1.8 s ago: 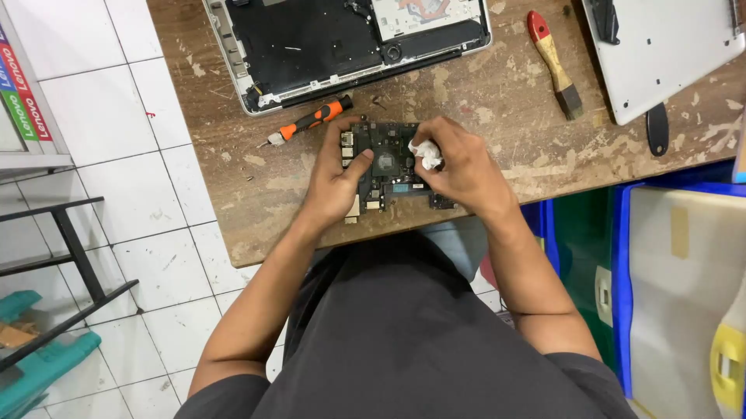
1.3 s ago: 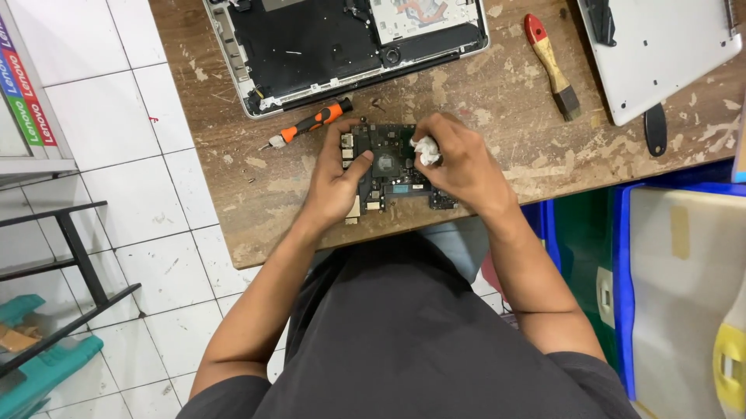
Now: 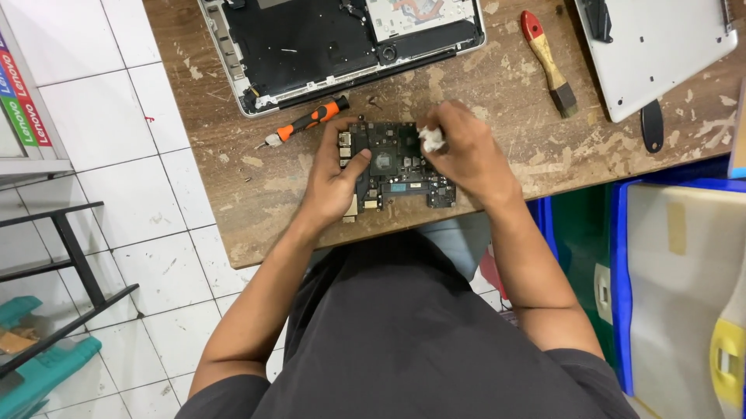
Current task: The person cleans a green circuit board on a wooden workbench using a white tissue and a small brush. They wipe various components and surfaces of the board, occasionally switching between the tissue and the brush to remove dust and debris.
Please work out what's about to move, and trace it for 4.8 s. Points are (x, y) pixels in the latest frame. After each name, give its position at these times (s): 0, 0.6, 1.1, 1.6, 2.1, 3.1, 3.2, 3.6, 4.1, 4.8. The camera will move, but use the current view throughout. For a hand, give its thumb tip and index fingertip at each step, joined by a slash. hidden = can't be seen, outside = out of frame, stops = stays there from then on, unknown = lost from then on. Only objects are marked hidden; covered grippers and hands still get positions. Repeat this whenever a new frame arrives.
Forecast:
green circuit board: (392, 165) (424, 190) (436, 200) (440, 207) (408, 176) (398, 145) stops
small crumpled white tissue wad: (432, 140) (454, 136) (474, 132) (475, 134) (487, 133) (509, 131) (507, 128) (498, 128) (511, 134) (485, 136)
left hand: (366, 151)/(358, 121) (382, 175)/(377, 118) (390, 185)/(383, 128) (397, 191)/(386, 133) (377, 163)/(369, 122) (370, 127)/(364, 96) (375, 137)/(367, 99) (383, 144)/(364, 98) (400, 160)/(368, 98) (382, 209)/(372, 113)
right hand: (421, 140)/(428, 131) (444, 139)/(456, 128) (450, 131)/(460, 128) (443, 138)/(459, 126) (458, 160)/(455, 118) (486, 136)/(497, 106) (495, 140)/(503, 106) (494, 136)/(491, 114) (505, 129)/(504, 120) (459, 137)/(473, 114)

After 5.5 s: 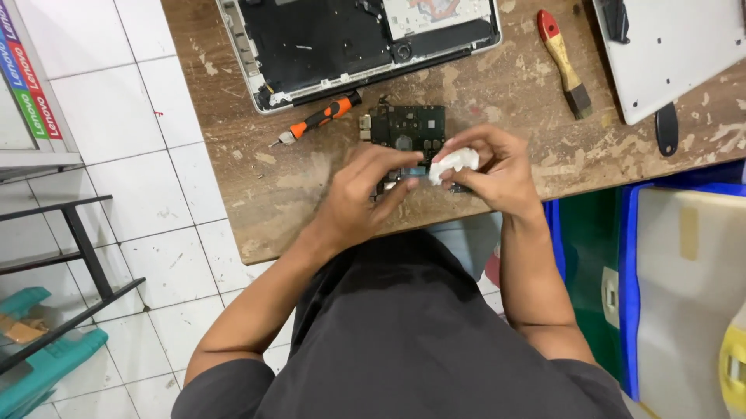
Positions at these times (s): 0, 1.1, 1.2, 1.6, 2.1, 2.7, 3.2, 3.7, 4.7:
small crumpled white tissue wad: (453, 164) (444, 168) (444, 167) (433, 167) (435, 176) (416, 144) (411, 147) (459, 136) (409, 139)
left hand: (419, 184)/(424, 160) (427, 172)/(430, 160) (426, 174)/(428, 158) (433, 175)/(427, 164) (432, 180)/(428, 178) (408, 205)/(395, 127) (413, 198)/(396, 121) (415, 196)/(396, 123) (414, 197)/(387, 110)
right hand: (440, 177)/(448, 143) (437, 166)/(437, 156) (435, 167)/(441, 158) (435, 166)/(433, 160) (427, 182)/(430, 171) (417, 143)/(412, 141) (412, 149)/(413, 146) (458, 132)/(455, 129) (421, 134)/(408, 138)

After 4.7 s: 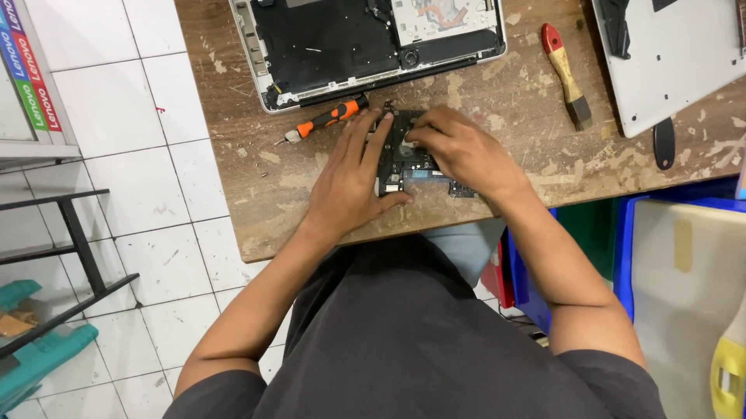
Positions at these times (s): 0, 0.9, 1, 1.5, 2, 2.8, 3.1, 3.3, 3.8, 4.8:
small crumpled white tissue wad: (411, 142) (460, 114) (451, 118) (435, 126) (441, 113) (412, 134) (400, 130) (398, 134) (407, 128) (397, 143)
right hand: (423, 138)/(410, 141) (462, 116)/(469, 111) (453, 124)/(461, 111) (438, 128)/(432, 119) (442, 119)/(447, 112) (405, 139)/(405, 134) (402, 131)/(400, 134) (402, 136)/(404, 141) (411, 130)/(414, 137) (400, 145)/(403, 154)

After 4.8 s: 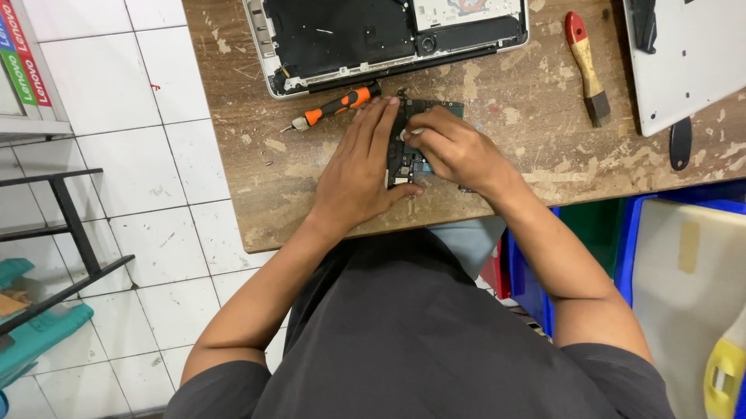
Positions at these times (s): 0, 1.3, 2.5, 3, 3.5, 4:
small crumpled white tissue wad: (409, 134) (442, 120) (542, 126) (532, 110) stops
left hand: (424, 194)/(397, 100) (423, 194)/(403, 102) (412, 195)/(411, 113) stops
right hand: (412, 136)/(414, 145) (439, 119)/(448, 120) (522, 116)/(517, 109) (563, 109)/(572, 93) (553, 107)/(553, 93) (540, 121)/(550, 95)

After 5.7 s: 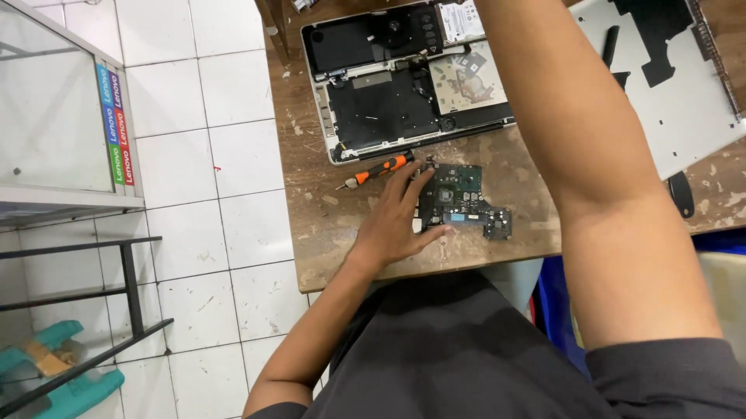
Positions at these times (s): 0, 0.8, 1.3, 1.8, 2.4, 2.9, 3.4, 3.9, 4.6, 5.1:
large white tissue sheet: hidden hidden hidden (609, 100) (549, 181) (555, 182) (544, 190) (552, 197) (594, 193) (605, 186)
wooden brush with red handle tip: (581, 138) (581, 138) (581, 138) (581, 138) (581, 138) (581, 138) (581, 138) (580, 139) (646, 125) (501, 157)

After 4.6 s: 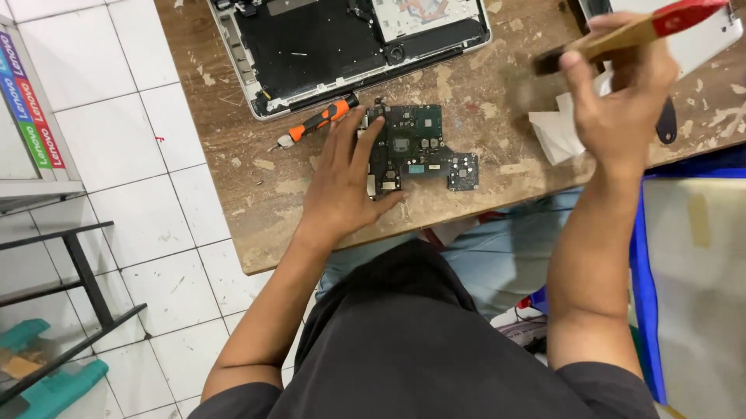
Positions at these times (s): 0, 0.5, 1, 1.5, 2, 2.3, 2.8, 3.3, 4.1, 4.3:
large white tissue sheet: (568, 126) (580, 116) stops
wooden brush with red handle tip: (629, 35) (460, 89) (449, 102) (450, 100) (460, 104) (449, 115) (450, 118) (448, 114) (441, 111) (458, 109)
right hand: (564, 47)/(593, 23) (441, 93)/(443, 91) (423, 117)/(427, 113) (435, 103)/(435, 98) (445, 100)/(446, 96) (417, 129)/(420, 122) (413, 135)/(421, 129) (413, 125)/(423, 121) (409, 112)/(422, 109) (423, 107)/(438, 103)

